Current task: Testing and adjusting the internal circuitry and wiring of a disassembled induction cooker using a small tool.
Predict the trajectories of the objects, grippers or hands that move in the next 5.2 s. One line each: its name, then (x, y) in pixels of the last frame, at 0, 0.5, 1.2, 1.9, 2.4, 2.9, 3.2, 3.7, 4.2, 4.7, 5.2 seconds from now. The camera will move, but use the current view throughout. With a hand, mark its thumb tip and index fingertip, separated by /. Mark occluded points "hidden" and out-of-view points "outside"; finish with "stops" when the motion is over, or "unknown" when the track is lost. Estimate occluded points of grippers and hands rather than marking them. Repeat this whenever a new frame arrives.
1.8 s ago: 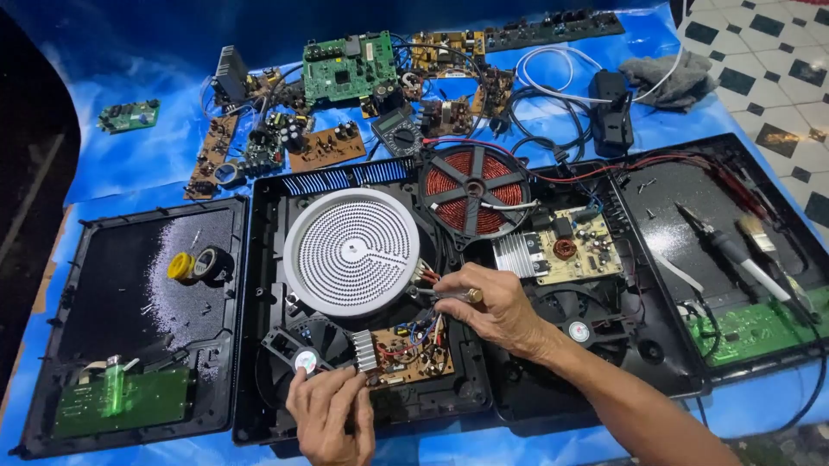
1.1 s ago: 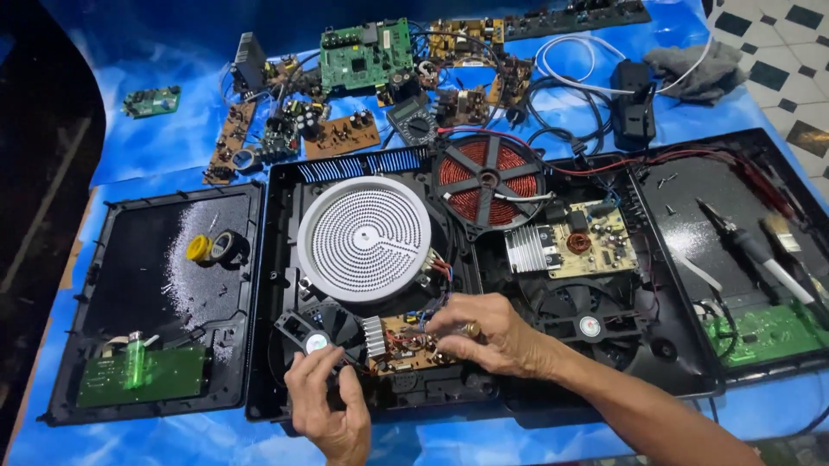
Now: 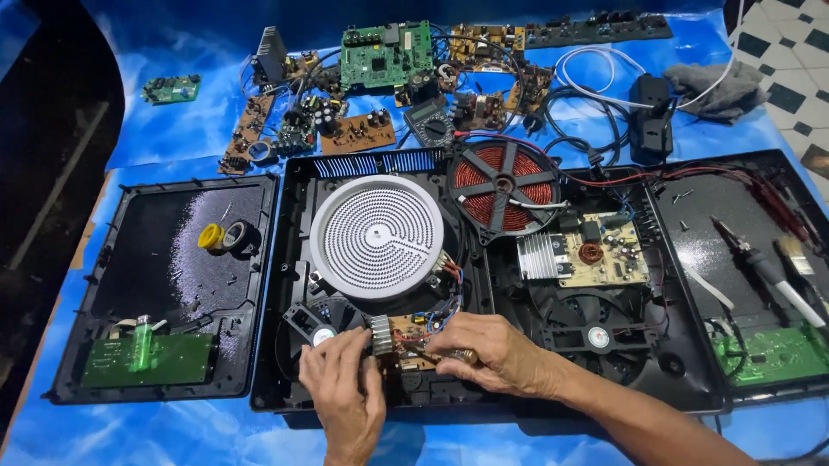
screwdriver with amber handle: (453, 353) (480, 323) (480, 331) (487, 330) (486, 328) (480, 330) (484, 328) (489, 326) (482, 361) (479, 367) (469, 340)
left hand: (371, 358)/(368, 334) (390, 355)/(380, 339) (262, 345)/(259, 328) (225, 277)/(227, 281) (188, 275)/(194, 272) (189, 292)/(189, 289) (191, 287)/(194, 285) (188, 281)/(188, 288) (400, 302)/(394, 312) (425, 320)/(438, 330) (420, 322)/(433, 328)
right hand: (437, 370)/(429, 349) (462, 329)/(459, 315) (458, 338)/(452, 324) (467, 334)/(463, 318) (467, 334)/(462, 318) (461, 335)/(457, 319) (464, 334)/(460, 318) (468, 330)/(464, 314) (459, 356)/(441, 330) (438, 341)/(440, 320) (421, 337)/(429, 323)

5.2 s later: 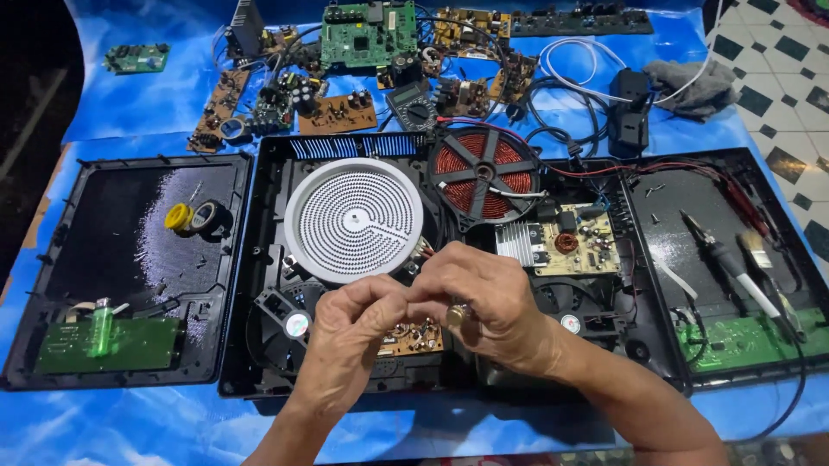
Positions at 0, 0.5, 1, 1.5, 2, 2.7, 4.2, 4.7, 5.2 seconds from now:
screwdriver with amber handle: (453, 313) (454, 321) (444, 306) (440, 306) (442, 300) (442, 299) (443, 307) (443, 301) (441, 296)
left hand: (403, 298)/(417, 304) (413, 297)/(428, 309) (444, 354)/(426, 329) (436, 346)/(435, 312) (432, 347)/(435, 320) (429, 339)/(427, 328) (413, 329)/(415, 302) stops
right hand: (406, 310)/(413, 297) (420, 302)/(430, 297) (456, 309)/(456, 304) (451, 294)/(456, 299) (458, 289)/(452, 293) (449, 298)/(453, 297) stops

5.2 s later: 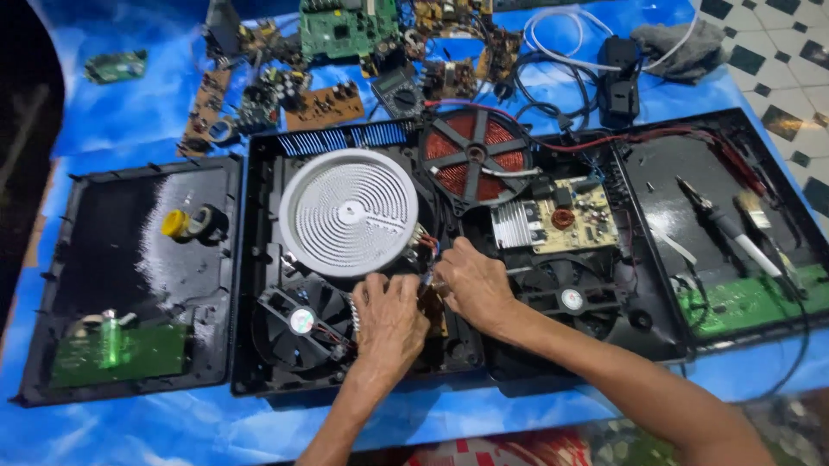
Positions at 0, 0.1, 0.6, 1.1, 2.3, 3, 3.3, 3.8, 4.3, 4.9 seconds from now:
screwdriver with amber handle: (438, 281) (436, 283) (447, 284) (444, 280) (441, 279) (435, 277) (432, 278) (433, 277) (437, 272) (506, 311)
right hand: (448, 286)/(449, 286) (442, 281)/(449, 279) (452, 288)/(455, 280) (449, 286)/(454, 284) (445, 279)/(450, 281) (443, 287)/(449, 281) (443, 281)/(444, 277) (445, 277)/(447, 273) (449, 281)/(446, 278) (475, 326)/(474, 311)

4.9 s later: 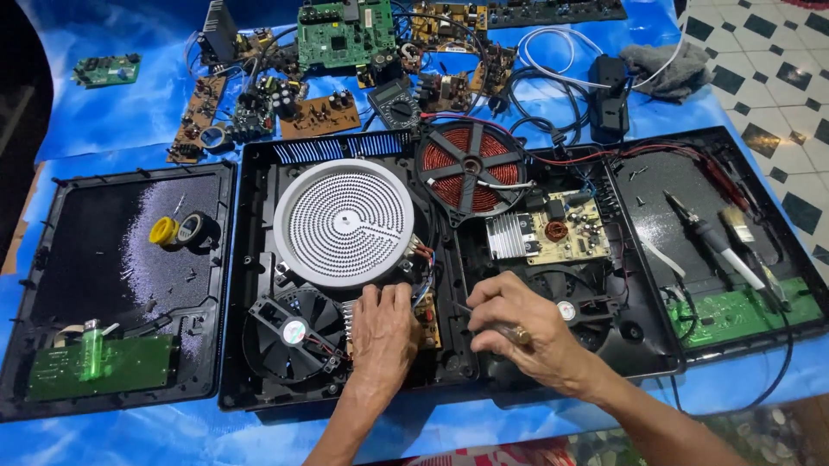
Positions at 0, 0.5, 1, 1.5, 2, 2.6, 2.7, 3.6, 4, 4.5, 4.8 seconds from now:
screwdriver with amber handle: (505, 329) (497, 319) (491, 321) (483, 318) (482, 317) (478, 314) (468, 308) (445, 277) (435, 280) stops
right hand: (475, 344)/(473, 329) (464, 321)/(463, 311) (459, 321)/(460, 313) (453, 318)/(452, 310) (451, 317)/(452, 308) (447, 316)/(448, 307) (440, 317)/(445, 303) (427, 290)/(432, 250) (423, 290)/(425, 266) (424, 285)/(419, 263) (420, 283)/(417, 267)

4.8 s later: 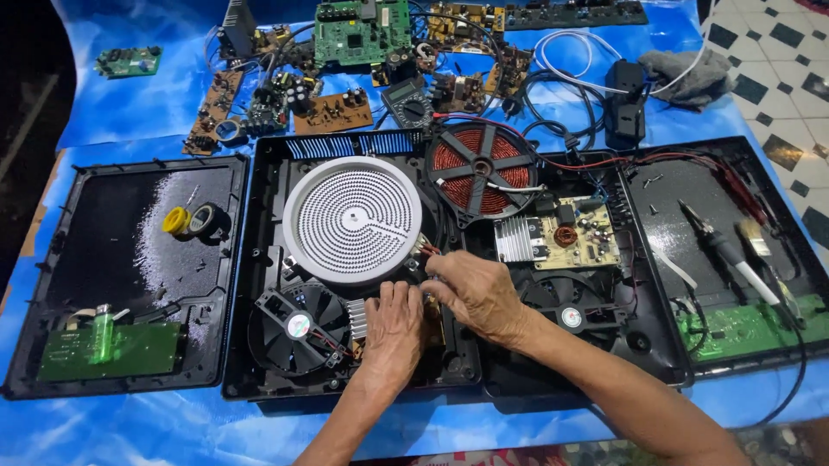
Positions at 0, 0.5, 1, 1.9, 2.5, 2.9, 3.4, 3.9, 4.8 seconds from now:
right hand: (423, 284)/(421, 267) (427, 283)/(426, 271) (424, 289)/(423, 271) (438, 290)/(435, 280) (435, 291)/(437, 285) (444, 282)/(438, 277) (442, 284)/(443, 282) (434, 288)/(438, 282) (437, 291)/(446, 283)

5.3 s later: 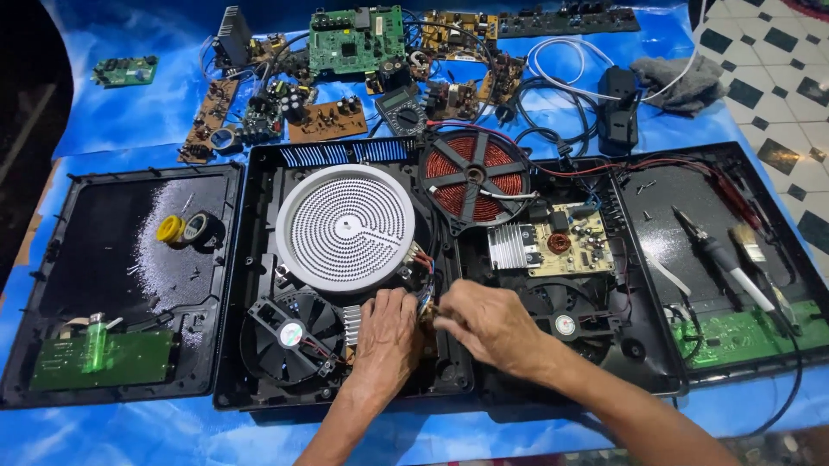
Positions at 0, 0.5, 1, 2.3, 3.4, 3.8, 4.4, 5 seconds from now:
screwdriver with amber handle: (440, 312) (453, 320) (441, 314) (428, 306) (449, 300) (447, 300) (447, 304) (430, 297)
left hand: (410, 328)/(414, 307) (412, 324)/(409, 313) (413, 325)/(406, 314) (414, 328)/(408, 313) (406, 358)/(410, 304) (406, 359)/(412, 305) (411, 357)/(415, 303) (414, 357)/(419, 306)
right hand: (436, 323)/(446, 310) (461, 333)/(459, 325) (434, 322)/(440, 316) (433, 312)/(437, 304) (449, 294)/(454, 291) (455, 294)/(449, 294) (451, 299)/(450, 297) (434, 299)/(438, 291)

